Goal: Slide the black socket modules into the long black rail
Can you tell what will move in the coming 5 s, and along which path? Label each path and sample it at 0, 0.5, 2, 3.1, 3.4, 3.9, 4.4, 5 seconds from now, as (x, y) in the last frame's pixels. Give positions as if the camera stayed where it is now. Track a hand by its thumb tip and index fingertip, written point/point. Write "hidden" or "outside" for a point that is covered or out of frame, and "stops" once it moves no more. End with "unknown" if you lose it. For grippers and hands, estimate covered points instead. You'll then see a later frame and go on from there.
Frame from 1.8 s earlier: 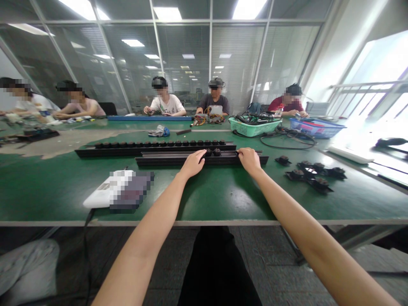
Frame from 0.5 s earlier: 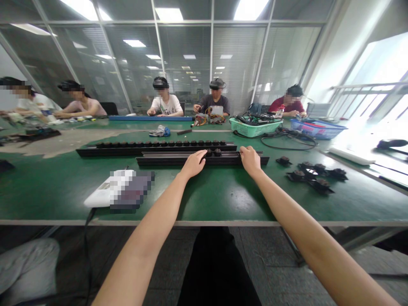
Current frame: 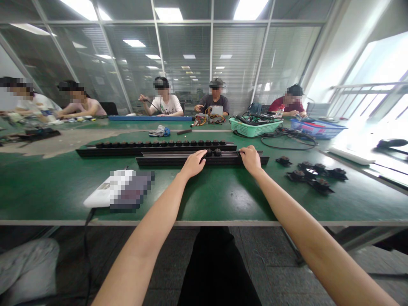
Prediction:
black socket module: (242, 152) (242, 152) (244, 152) (247, 152) (249, 152) stops
right hand: (243, 152)/(238, 151) (244, 152)/(239, 151) (245, 152)/(241, 151) (249, 152)/(246, 151) (250, 152)/(247, 151) stops

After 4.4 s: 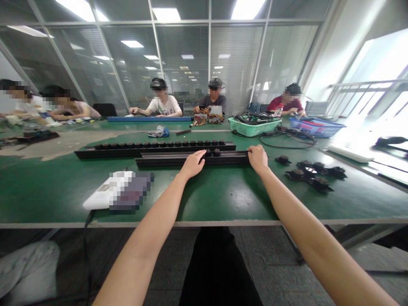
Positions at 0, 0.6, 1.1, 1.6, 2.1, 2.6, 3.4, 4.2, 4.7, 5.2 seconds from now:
black socket module: (249, 151) (251, 152) (251, 151) (252, 152) (253, 151) (254, 152) (256, 152) (259, 152) stops
right hand: (251, 152)/(247, 151) (252, 152)/(248, 151) (253, 152)/(249, 150) (254, 152)/(250, 151) (255, 152)/(251, 150) (256, 152)/(252, 150) (257, 152)/(253, 150) (260, 152)/(256, 150) stops

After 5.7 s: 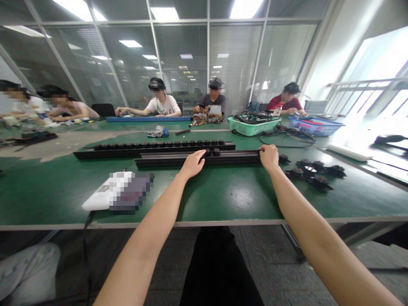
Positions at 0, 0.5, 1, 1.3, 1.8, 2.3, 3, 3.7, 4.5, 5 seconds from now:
black socket module: (261, 151) (262, 151) (263, 151) (263, 151) (264, 151) (266, 151) (266, 151) (268, 151) (271, 151) (283, 154)
right hand: (263, 151)/(259, 149) (263, 151)/(259, 149) (264, 151)/(260, 149) (264, 151)/(260, 149) (264, 151)/(260, 149) (266, 151)/(262, 149) (267, 151)/(263, 149) (268, 151)/(264, 149) (274, 152)/(270, 150) (281, 156)/(281, 155)

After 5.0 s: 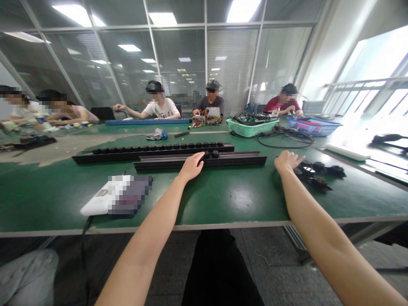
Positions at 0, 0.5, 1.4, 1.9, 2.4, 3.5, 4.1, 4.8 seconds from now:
black socket module: (282, 156) (296, 159) stops
right hand: (280, 157)/(280, 156) (248, 149)/(250, 141) (209, 163)/(208, 155) (212, 161)/(209, 155) (213, 160)/(210, 155) stops

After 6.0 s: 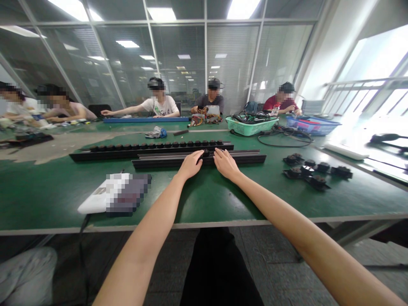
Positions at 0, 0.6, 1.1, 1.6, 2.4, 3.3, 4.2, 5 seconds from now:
black socket module: (215, 153) (216, 153) (217, 153) (219, 153) (222, 152) (223, 152) stops
right hand: (214, 158)/(212, 153) (215, 159)/(212, 153) (213, 159)/(212, 153) (213, 157)/(214, 152) (218, 156)/(217, 153) (218, 156)/(218, 151) (220, 156)/(219, 151) (222, 155)/(222, 152)

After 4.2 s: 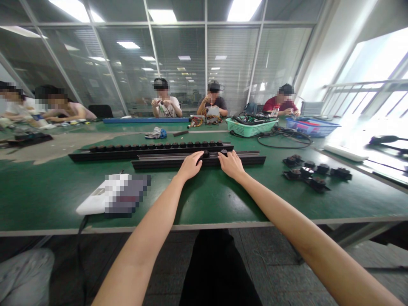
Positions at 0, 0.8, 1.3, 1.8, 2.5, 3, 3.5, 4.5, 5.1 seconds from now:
black socket module: (224, 153) (225, 153) (227, 153) (227, 152) (228, 152) (229, 152) (230, 152) (231, 153) (234, 152)
right hand: (220, 157)/(219, 152) (222, 156)/(222, 153) (223, 156)/(223, 154) (224, 156)/(223, 153) (225, 155)/(224, 154) (226, 154)/(226, 156) (227, 154)/(228, 158) (230, 153)/(230, 157) (231, 153)/(231, 157)

